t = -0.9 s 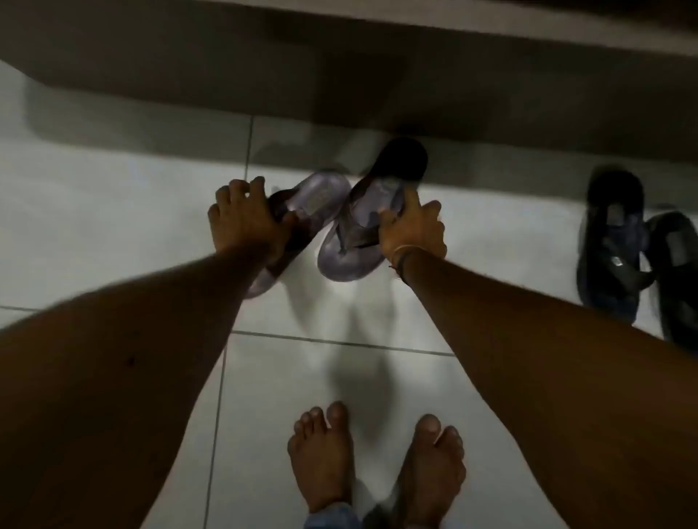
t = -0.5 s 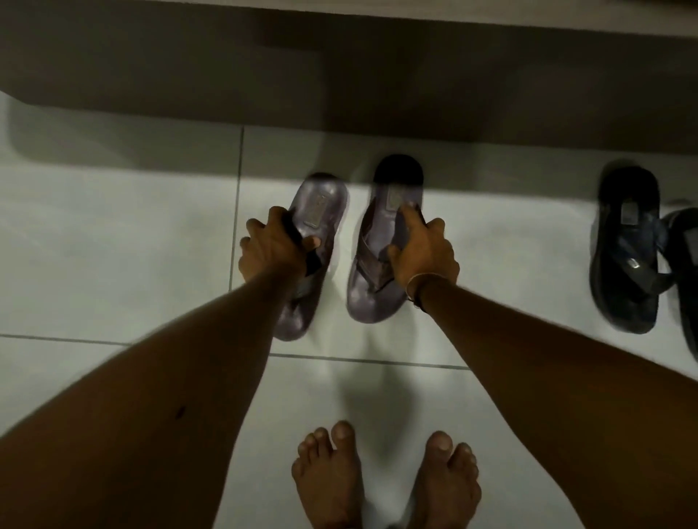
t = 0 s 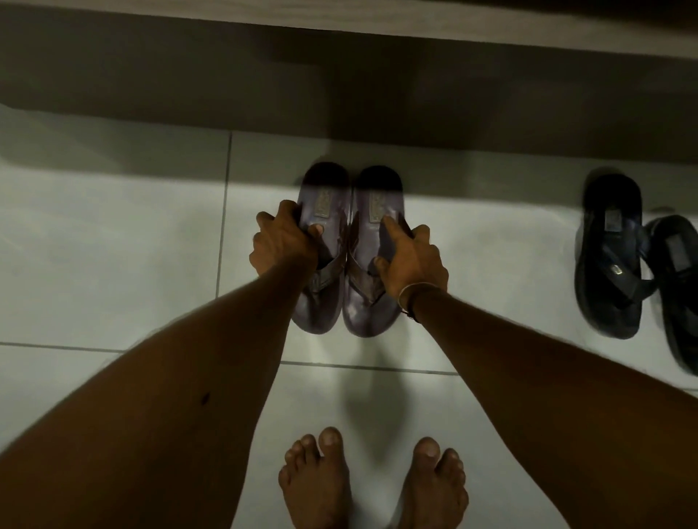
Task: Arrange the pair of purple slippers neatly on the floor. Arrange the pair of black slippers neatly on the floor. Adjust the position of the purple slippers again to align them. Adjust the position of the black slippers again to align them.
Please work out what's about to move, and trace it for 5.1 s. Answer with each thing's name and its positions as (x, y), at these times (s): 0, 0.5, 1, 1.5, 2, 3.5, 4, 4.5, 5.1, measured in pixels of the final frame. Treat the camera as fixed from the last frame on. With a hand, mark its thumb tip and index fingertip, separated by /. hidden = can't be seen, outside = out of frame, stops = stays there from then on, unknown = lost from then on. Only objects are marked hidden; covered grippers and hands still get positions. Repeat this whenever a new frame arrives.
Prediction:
purple flip-flop slipper: (323, 249) (324, 246) (324, 246) (324, 246) (324, 246) (321, 270) (319, 284) (319, 280) (320, 274)
purple flip-flop slipper: (375, 251) (380, 252) (380, 252) (380, 252) (380, 252) (375, 271) (375, 282) (373, 280) (370, 270)
black flip-flop slipper: (612, 255) (612, 255) (612, 255) (620, 265) stops
black flip-flop slipper: (678, 292) (678, 292) outside (658, 276) (658, 273) (668, 270) stops
left hand: (319, 223)/(298, 212) (334, 239)/(286, 211) (631, 324)/(565, 256) (636, 330)/(647, 229) (632, 329)/(654, 231) (319, 335)/(314, 236) (321, 349)/(312, 251) (320, 348)/(314, 249) (491, 361)/(493, 240)
right hand: (376, 259)/(391, 216) (413, 261)/(444, 225) outside (692, 342)/outside (686, 341)/outside (377, 334)/(388, 248) (380, 343)/(387, 259) (379, 341)/(385, 255) (600, 388)/(648, 281)

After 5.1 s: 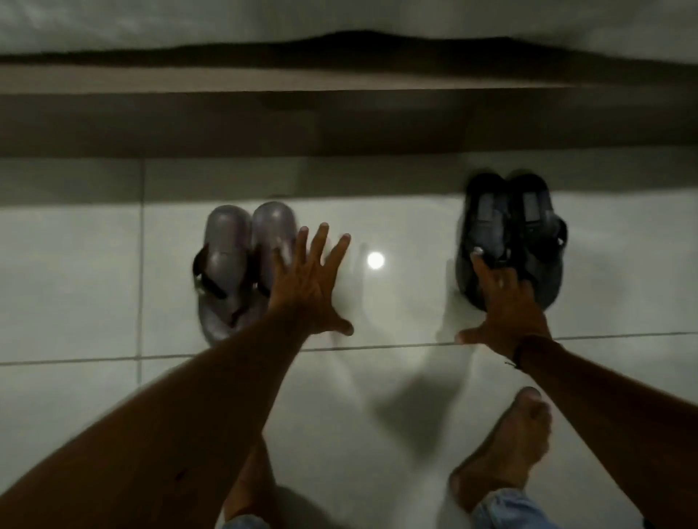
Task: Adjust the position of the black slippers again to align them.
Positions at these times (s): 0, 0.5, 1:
black flip-flop slipper: (484, 240) (485, 241) (482, 263)
black flip-flop slipper: (537, 240) (525, 241) (518, 260)
left hand: (357, 329)/(346, 229) (491, 295)/(490, 215) (492, 316)/(487, 238)
right hand: (451, 341)/(479, 249) (544, 295)/(549, 221) (539, 312)/(545, 243)

